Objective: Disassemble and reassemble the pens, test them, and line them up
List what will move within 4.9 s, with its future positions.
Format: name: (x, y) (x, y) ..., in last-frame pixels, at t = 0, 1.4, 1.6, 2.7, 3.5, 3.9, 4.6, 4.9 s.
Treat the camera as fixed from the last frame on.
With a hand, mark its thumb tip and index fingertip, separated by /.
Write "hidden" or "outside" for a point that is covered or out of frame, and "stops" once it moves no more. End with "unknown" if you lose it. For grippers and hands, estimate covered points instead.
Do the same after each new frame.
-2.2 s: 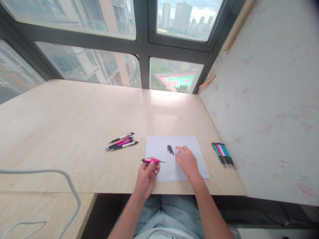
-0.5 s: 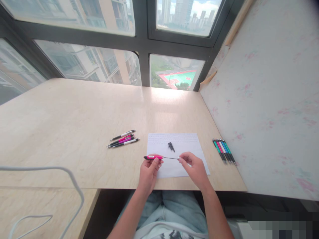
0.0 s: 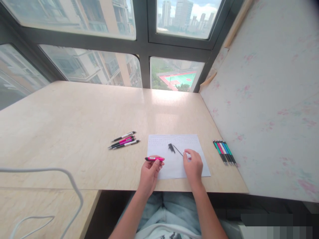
thin ink refill: (178, 151) (178, 151) (177, 150) (169, 161) (167, 163) stops
right hand: (184, 153)/(183, 152) (165, 164)/(164, 164) (180, 156)/(178, 154) (180, 164)/(176, 164) (172, 162)/(169, 159) (181, 154)/(178, 152) (175, 147)/(170, 145) (177, 148)/(176, 149)

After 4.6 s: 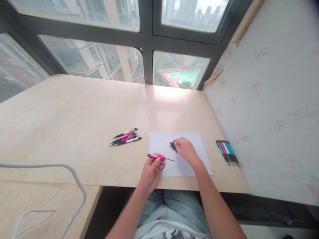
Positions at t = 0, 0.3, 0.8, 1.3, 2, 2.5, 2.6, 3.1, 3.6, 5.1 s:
right hand: (177, 145)/(172, 143) (179, 147)/(178, 147) (184, 160)/(184, 161) (182, 160)/(181, 159) (181, 160)/(180, 159) (180, 159)/(178, 159) stops

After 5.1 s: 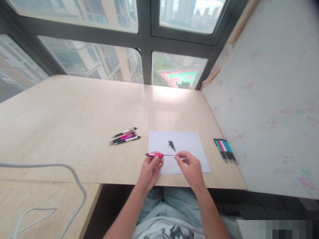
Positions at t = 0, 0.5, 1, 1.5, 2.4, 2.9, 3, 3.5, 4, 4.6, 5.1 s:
black lower pen tube: (173, 146) (173, 146) (173, 146) (173, 146) (181, 147) (184, 158) (184, 158) (182, 158) (171, 158) (172, 162) (172, 161)
right hand: (177, 157)/(176, 158) (178, 157)/(177, 158) (174, 158)/(172, 158) (172, 162)/(170, 154) (183, 151)/(181, 150) (189, 160)/(187, 160) (188, 159)/(186, 159) (186, 159)/(184, 159) (174, 160)/(172, 160) (175, 157)/(176, 170) (177, 158)/(175, 169)

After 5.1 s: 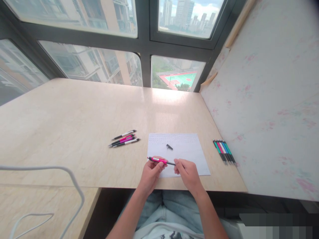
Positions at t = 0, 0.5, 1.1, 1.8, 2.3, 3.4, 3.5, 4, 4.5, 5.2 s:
black rubber pen grip: (169, 147) (169, 147) (169, 147) (169, 147) (178, 148) (169, 161) (168, 161) (167, 162) (169, 160) (174, 163)
small metal pen tip: (168, 149) (168, 149) (168, 149) (168, 149) (168, 149) (168, 149) (168, 149) (171, 151) (180, 161) (179, 163)
right hand: (176, 160)/(175, 172) (174, 163)/(173, 166) (176, 160)/(177, 173) (176, 151)/(175, 151) (180, 150)/(179, 150) (170, 165)/(167, 158) (172, 161)/(167, 153) (171, 153)/(168, 154) (181, 163)/(178, 162) (180, 159)/(178, 164)

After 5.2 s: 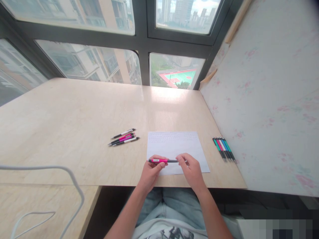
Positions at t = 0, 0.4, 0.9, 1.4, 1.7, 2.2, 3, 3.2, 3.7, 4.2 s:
pink pen barrel: (160, 161) (159, 158) (158, 159) (165, 160) (172, 158) (182, 152) (189, 149) (189, 149) (190, 149) (194, 149)
black rubber pen grip: (172, 161) (170, 160) (170, 161) (162, 174) (167, 169) (173, 161) (180, 156) (180, 156) (182, 156) (188, 161)
small metal pen tip: (178, 161) (176, 160) (175, 163) (161, 182) (165, 175) (169, 166) (176, 160) (176, 160) (178, 159) (186, 165)
left hand: (165, 163)/(165, 160) (163, 160)/(162, 158) (162, 160)/(162, 158) (167, 164)/(165, 163) (168, 165)/(169, 165) (168, 165)/(168, 161) (153, 159)/(156, 157) stops
right hand: (179, 156)/(177, 162) (176, 161)/(175, 160) (176, 161)/(175, 169) (171, 162)/(169, 154) (173, 155)/(172, 155) (178, 155)/(190, 141) (187, 149)/(198, 141) (186, 150)/(198, 141) (188, 150)/(201, 141) (185, 146)/(188, 152)

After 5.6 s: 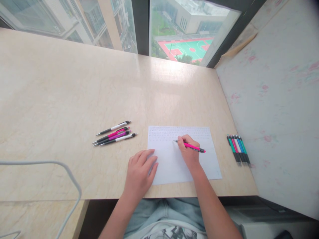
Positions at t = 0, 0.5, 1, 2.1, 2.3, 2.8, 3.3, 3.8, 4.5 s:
pink pen barrel: (192, 147) (193, 148) (192, 146) (190, 146) (189, 146) (190, 146) (193, 145) (200, 143) (221, 150)
small metal pen tip: (176, 141) (176, 141) (175, 141) (175, 141) (174, 140) (175, 142) (178, 141) (191, 164) hidden
right hand: (180, 138)/(181, 146) (179, 139)/(180, 146) (179, 137)/(181, 146) (179, 137)/(182, 146) (179, 137)/(181, 147) (179, 137)/(182, 147) (183, 136)/(185, 146) (193, 142)/(196, 132) (216, 153)/(221, 142)

